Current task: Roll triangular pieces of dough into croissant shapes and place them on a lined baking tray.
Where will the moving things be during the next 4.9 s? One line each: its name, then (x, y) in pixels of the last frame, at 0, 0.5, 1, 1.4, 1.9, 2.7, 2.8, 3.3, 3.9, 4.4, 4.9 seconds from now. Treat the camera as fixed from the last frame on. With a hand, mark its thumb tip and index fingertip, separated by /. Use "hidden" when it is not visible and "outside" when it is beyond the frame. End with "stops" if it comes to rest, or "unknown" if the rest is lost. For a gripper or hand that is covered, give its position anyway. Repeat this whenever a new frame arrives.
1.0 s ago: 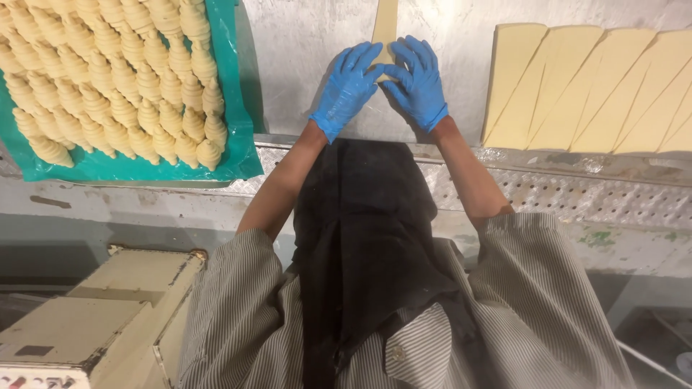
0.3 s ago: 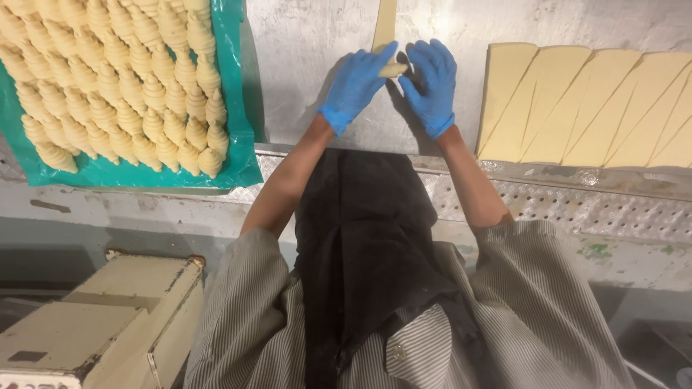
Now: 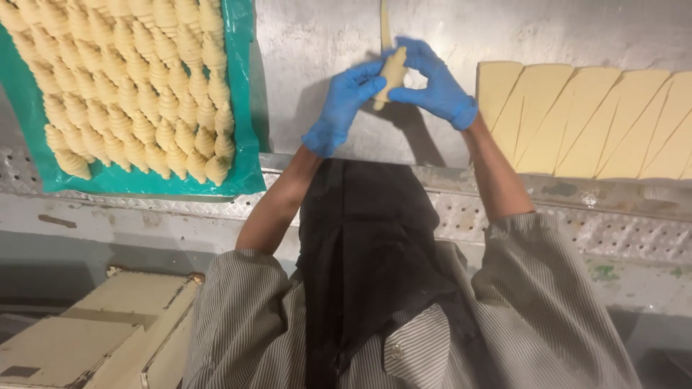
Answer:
rolled croissant dough piece: (390, 76) (417, 129) (417, 141) (425, 143) (434, 148) (442, 150) (440, 148) (442, 148) (441, 148) (445, 150) (439, 149)
left hand: (383, 81)/(389, 65) (407, 136)/(416, 114) (411, 149)/(418, 124) (418, 153)/(427, 129) (423, 156)/(433, 133) (430, 160)/(442, 137) (433, 161)/(446, 136) (431, 160)/(443, 137) (434, 161)/(448, 138) (435, 161)/(449, 140) (437, 164)/(449, 131)
right hand: (393, 96)/(394, 57) (420, 137)/(428, 131) (428, 157)/(443, 146) (435, 154)/(450, 148) (444, 158)/(456, 153) (452, 160)/(463, 154) (450, 159)/(461, 153) (452, 159)/(463, 154) (455, 153)/(464, 150) (462, 149)/(469, 148) (459, 145)/(464, 146)

